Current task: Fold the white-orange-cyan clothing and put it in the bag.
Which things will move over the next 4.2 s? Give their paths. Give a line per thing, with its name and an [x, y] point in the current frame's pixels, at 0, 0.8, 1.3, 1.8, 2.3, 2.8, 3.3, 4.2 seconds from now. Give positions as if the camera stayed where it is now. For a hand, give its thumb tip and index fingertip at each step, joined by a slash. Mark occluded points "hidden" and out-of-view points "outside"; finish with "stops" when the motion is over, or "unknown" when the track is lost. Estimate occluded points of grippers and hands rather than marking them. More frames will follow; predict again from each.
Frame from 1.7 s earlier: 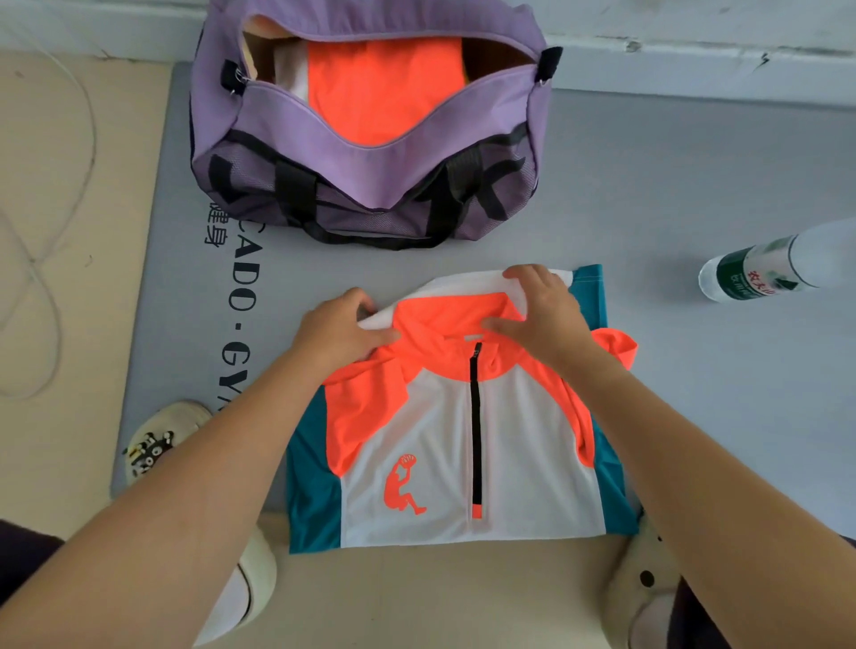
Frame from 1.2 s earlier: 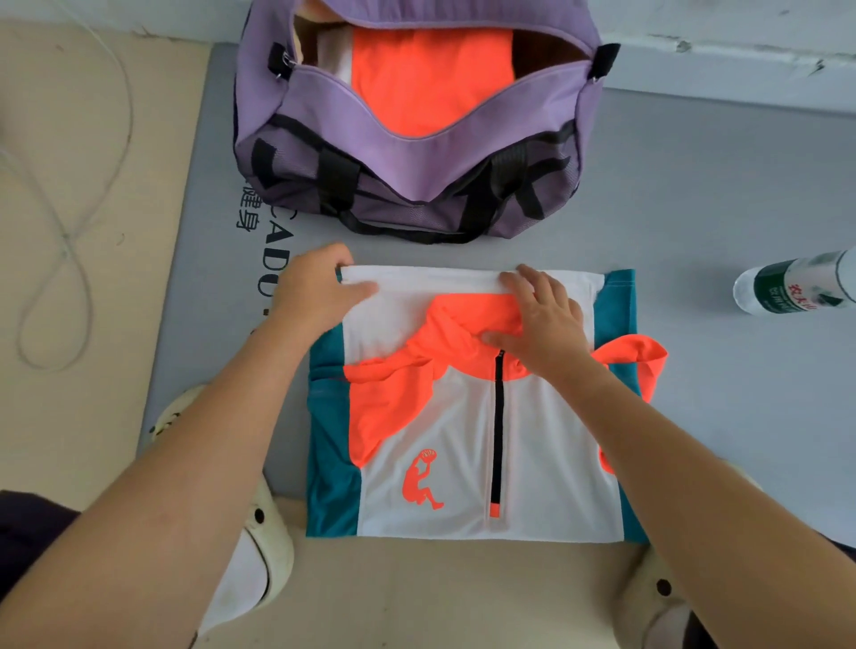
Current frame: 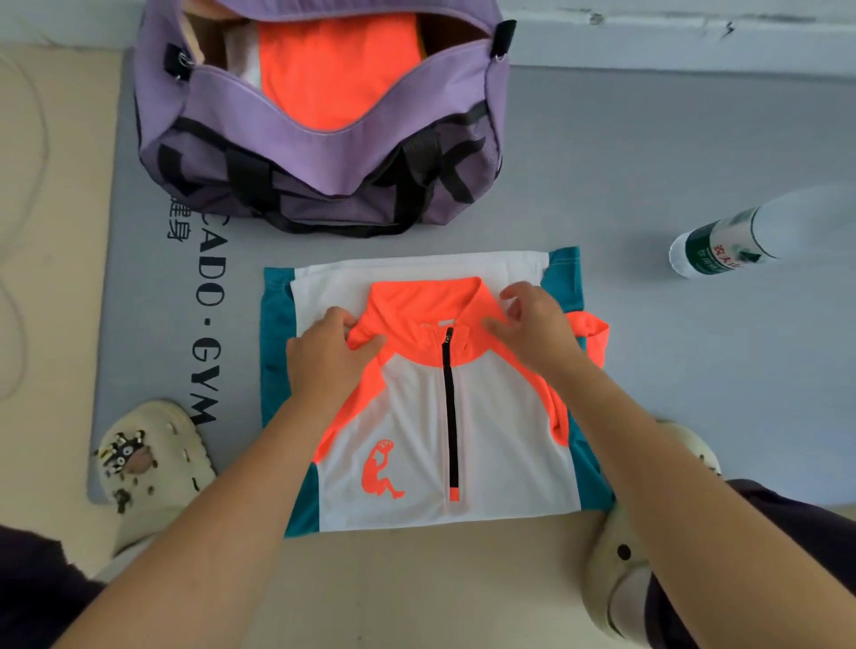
white, orange and cyan zip shirt: [435, 392] [432, 387] [424, 381] [422, 381] [427, 395] [419, 386] [419, 388] [411, 388]
left hand: [379, 332]/[352, 329] [350, 299]/[340, 303] [469, 402]/[443, 347] [483, 413]/[452, 345] [489, 358]/[525, 392] [483, 403]/[480, 386] [465, 417]/[463, 408] [463, 415]/[462, 403]
right hand: [489, 319]/[503, 302] [486, 291]/[502, 296] [562, 366]/[586, 360] [648, 377]/[661, 377] [540, 380]/[538, 402] [543, 342]/[530, 312] [535, 408]/[547, 398] [571, 492]/[582, 498]

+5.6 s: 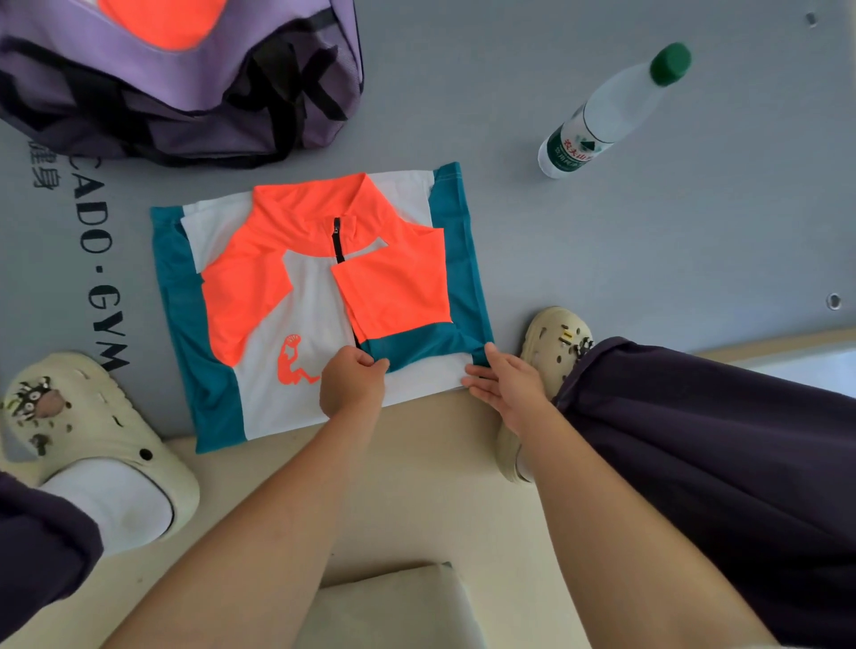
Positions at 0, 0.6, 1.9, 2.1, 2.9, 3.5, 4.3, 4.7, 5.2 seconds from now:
left hand: [382, 356]/[370, 367] [364, 347]/[353, 359] [226, 303]/[194, 304] [206, 308]/[179, 313] [261, 310]/[263, 307] [216, 287]/[210, 294] [234, 386]/[221, 391] [348, 355]/[335, 322] [412, 315]/[410, 319]
right hand: [485, 346]/[479, 357] [496, 353]/[488, 357] [321, 298]/[340, 297] [324, 295]/[342, 295] [302, 305]/[319, 324] [310, 316]/[329, 333] [324, 364]/[342, 375] [437, 305]/[482, 300] [424, 330]/[445, 333]

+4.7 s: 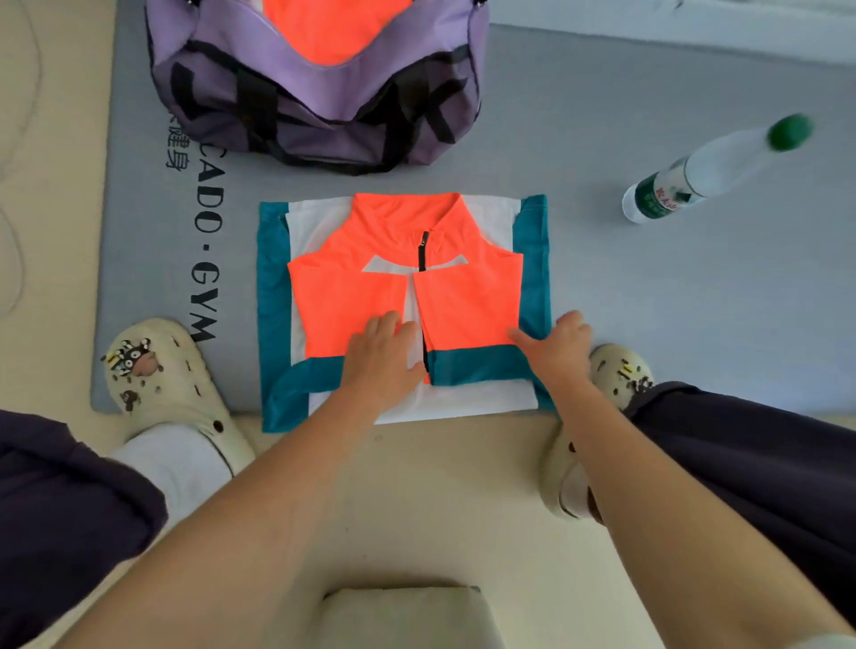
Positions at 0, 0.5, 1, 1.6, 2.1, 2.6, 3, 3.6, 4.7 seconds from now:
white, orange and cyan zip shirt: [405, 310] [408, 311] [398, 307] [344, 311] [331, 316] [339, 309] [397, 350] [406, 336] [412, 337]
left hand: [418, 362]/[409, 329] [490, 333]/[487, 337] [497, 323]/[496, 327] [326, 319]/[326, 331] [289, 333]/[278, 354] [303, 296]/[284, 274] [420, 307]/[437, 298] [373, 281]/[337, 267] [325, 302]/[318, 312]
right hand: [509, 328]/[553, 330] [496, 350]/[514, 356] [519, 267]/[517, 297] [339, 271]/[351, 268] [390, 301]/[405, 306] [397, 310]/[399, 320] [435, 325]/[433, 321] [473, 296]/[487, 288] [510, 355]/[531, 364]

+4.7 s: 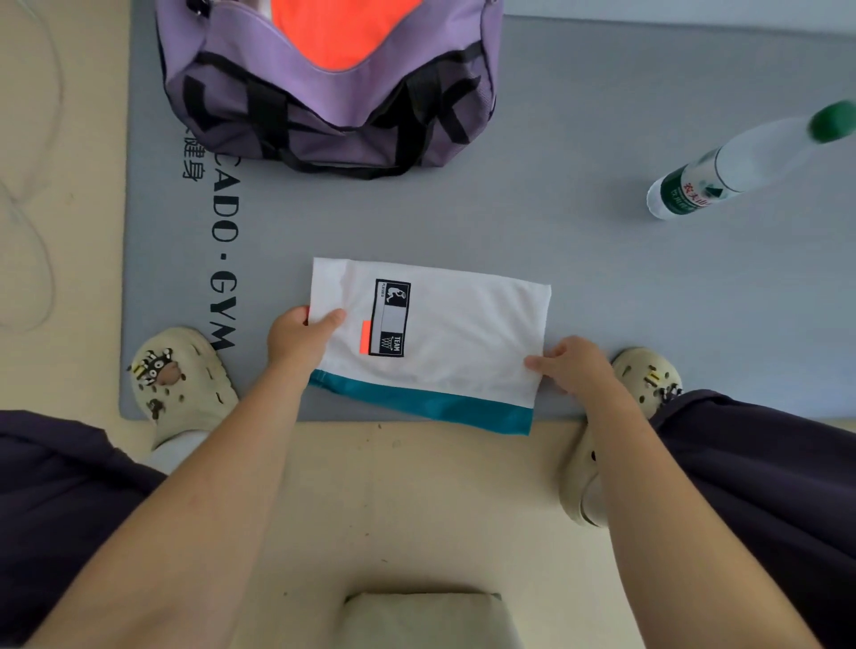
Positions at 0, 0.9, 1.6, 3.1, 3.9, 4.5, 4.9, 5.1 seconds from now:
white, orange and cyan zip shirt: [428, 343] [424, 336] [428, 339] [422, 334] [421, 328] [419, 286] [425, 288] [430, 290]
left hand: [340, 309]/[333, 319] [366, 254]/[352, 234] [374, 309]/[357, 306] [328, 249]/[314, 218] [394, 327]/[378, 324] [373, 299]/[375, 259] [362, 286]/[358, 269] [364, 276]/[361, 266]
right hand: [528, 360]/[550, 369] [480, 349]/[497, 361] [477, 339]/[490, 350] [429, 320]/[438, 265] [477, 338]/[489, 351] [483, 304]/[480, 265] [495, 291]/[491, 272] [495, 285]/[493, 269]

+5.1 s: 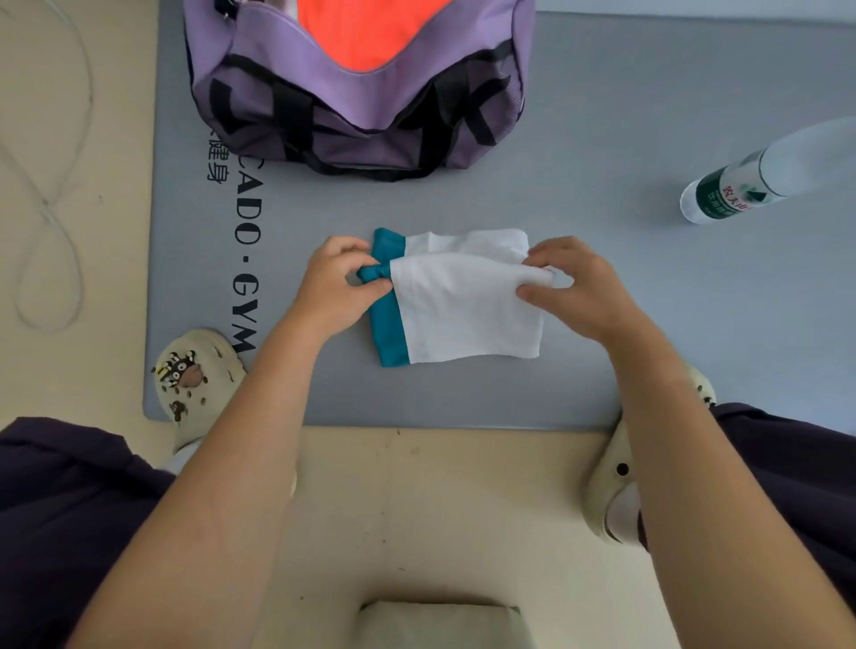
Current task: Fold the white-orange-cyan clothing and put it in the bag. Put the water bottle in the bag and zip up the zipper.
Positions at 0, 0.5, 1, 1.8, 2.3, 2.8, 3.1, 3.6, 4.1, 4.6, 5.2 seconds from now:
white, orange and cyan zip shirt: [455, 297] [446, 299] [447, 302] [436, 236] outside outside outside outside [419, 11] [437, 274] [437, 274]
purple duffel bag: [357, 64] [357, 64] [357, 64] [357, 64] [357, 64] [356, 40] [347, 19] outside [419, 118] [484, 357] [540, 324]
left hand: [386, 281]/[383, 271] [386, 261]/[378, 255] [385, 324]/[363, 349] [398, 217]/[386, 225] outside [309, 45]/[260, 25] [306, 30]/[257, 57] outside [278, 50]/outside [434, 298]/[397, 241] [754, 212]/[737, 226]
right hand: [521, 292]/[519, 276] [514, 260]/[520, 250] [496, 317]/[524, 340] [488, 220]/[484, 226] outside [431, 67]/[485, 82] [433, 61]/[468, 42] outside [621, 76]/outside [707, 265]/[714, 292] [839, 132]/outside

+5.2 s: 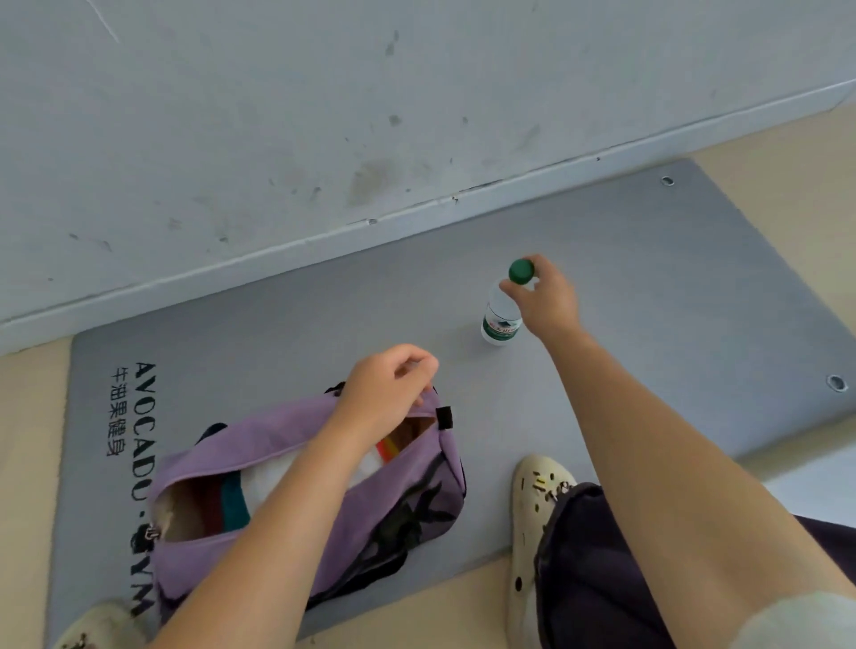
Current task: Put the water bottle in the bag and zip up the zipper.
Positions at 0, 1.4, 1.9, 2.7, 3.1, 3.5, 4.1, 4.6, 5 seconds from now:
purple duffel bag: [310, 498] [259, 564] [288, 523] [286, 522] [277, 523] [293, 511] [286, 517] [274, 520] [279, 518]
water bottle with green cap: [507, 306] [322, 478] [311, 443] [294, 467] [317, 443] [321, 443] [320, 475] [325, 542] [337, 536]
left hand: [432, 363]/[435, 372] [161, 533]/[211, 561] [229, 523]/[221, 544] [232, 512]/[234, 514] [254, 522]/[289, 594] [281, 546]/[288, 562] [257, 505]/[249, 479] [267, 513]/[264, 535] [172, 497]/[164, 510]
right hand: [503, 282]/[516, 273] [246, 607]/[259, 537] [253, 524]/[260, 476] [232, 541]/[237, 499] [258, 520]/[259, 481] [267, 522]/[264, 482] [269, 566]/[264, 497] [255, 525]/[274, 476] [276, 531]/[276, 520]

